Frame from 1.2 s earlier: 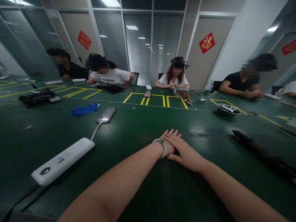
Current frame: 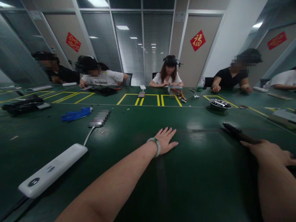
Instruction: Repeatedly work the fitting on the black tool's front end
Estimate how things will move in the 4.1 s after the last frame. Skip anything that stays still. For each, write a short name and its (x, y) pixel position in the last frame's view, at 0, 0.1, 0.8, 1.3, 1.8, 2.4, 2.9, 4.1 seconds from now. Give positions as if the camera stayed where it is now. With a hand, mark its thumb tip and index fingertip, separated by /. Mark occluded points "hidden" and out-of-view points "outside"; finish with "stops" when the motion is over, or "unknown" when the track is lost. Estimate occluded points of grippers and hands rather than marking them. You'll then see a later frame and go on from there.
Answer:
black corded electric screwdriver: (250, 141) (246, 139) (166, 139) (165, 139) (148, 137) (150, 136) stops
left hand: (179, 143)/(177, 130) (180, 142)/(178, 128) (188, 145)/(185, 125) (181, 145)/(181, 132) (157, 143)/(163, 133) (176, 141)/(176, 136) (175, 139)/(174, 137) (175, 139)/(175, 137)
right hand: (240, 140)/(257, 142) (236, 139)/(250, 140) (178, 147)/(174, 130) (217, 154)/(216, 152) (195, 140)/(190, 140) (189, 145)/(188, 144) (183, 138)/(182, 138) (180, 139)/(180, 138)

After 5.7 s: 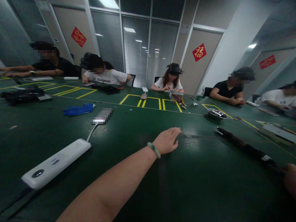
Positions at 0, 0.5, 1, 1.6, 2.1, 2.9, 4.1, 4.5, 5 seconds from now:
black corded electric screwdriver: hidden (243, 145) (245, 144) (245, 144) (244, 145) (205, 136) (165, 138) stops
left hand: (178, 141)/(182, 133) (177, 144)/(174, 134) (172, 146)/(178, 137) (174, 149)/(179, 138) (178, 147)/(179, 135) (183, 145)/(184, 132) (177, 145)/(178, 141) stops

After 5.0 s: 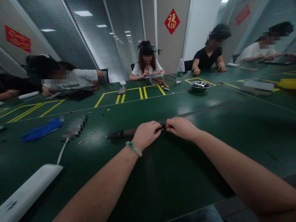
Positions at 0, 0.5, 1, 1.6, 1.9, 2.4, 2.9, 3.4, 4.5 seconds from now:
right hand: (168, 129)/(168, 128) (169, 130)/(168, 129) (168, 130)/(168, 130) (167, 129)/(165, 128) stops

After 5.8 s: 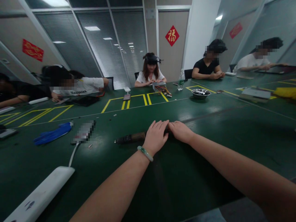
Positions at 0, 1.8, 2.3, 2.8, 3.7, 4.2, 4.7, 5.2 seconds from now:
black corded electric screwdriver: (141, 136) (237, 116) (237, 116) (237, 116) (238, 119) (238, 119) (200, 123) (144, 136)
right hand: (169, 130)/(167, 127) (154, 151)/(147, 138) (158, 159)/(148, 137) (164, 146)/(155, 131) (259, 116)/(260, 124) (260, 117)/(262, 125) (218, 117)/(218, 128) (168, 124)/(165, 125)

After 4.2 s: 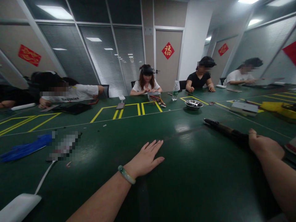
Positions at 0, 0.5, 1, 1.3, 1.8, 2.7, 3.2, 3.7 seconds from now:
black corded electric screwdriver: (230, 133) (193, 137) (126, 158) (129, 154) (129, 157) (131, 153) (129, 155) (129, 155)
left hand: (163, 159)/(164, 142) (166, 159)/(163, 136) (159, 156)/(157, 134) (159, 153)/(158, 145) (152, 154)/(152, 149) (154, 152)/(153, 150) stops
right hand: (251, 132)/(255, 140) (210, 132)/(211, 143) (158, 139)/(156, 139) (177, 166)/(175, 159) (166, 142)/(166, 141) (160, 149)/(160, 150) (159, 151)/(160, 151) (158, 149)/(157, 149)

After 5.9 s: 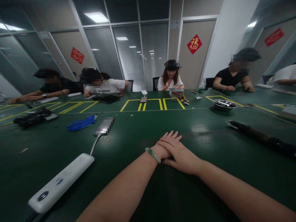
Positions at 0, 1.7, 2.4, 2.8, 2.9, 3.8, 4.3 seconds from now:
black corded electric screwdriver: (260, 136) (211, 133) (168, 140) (171, 140) stops
left hand: (178, 151)/(181, 138) (194, 151)/(193, 130) (187, 148)/(184, 141) (184, 148)/(182, 142) (184, 148)/(182, 143) (184, 147)/(185, 144) (184, 147)/(185, 145)
right hand: (164, 164)/(159, 143) (212, 133)/(207, 132) (203, 156)/(203, 152) (209, 165)/(208, 162) (208, 163)/(208, 161) (195, 146)/(194, 146) (192, 149)/(193, 148)

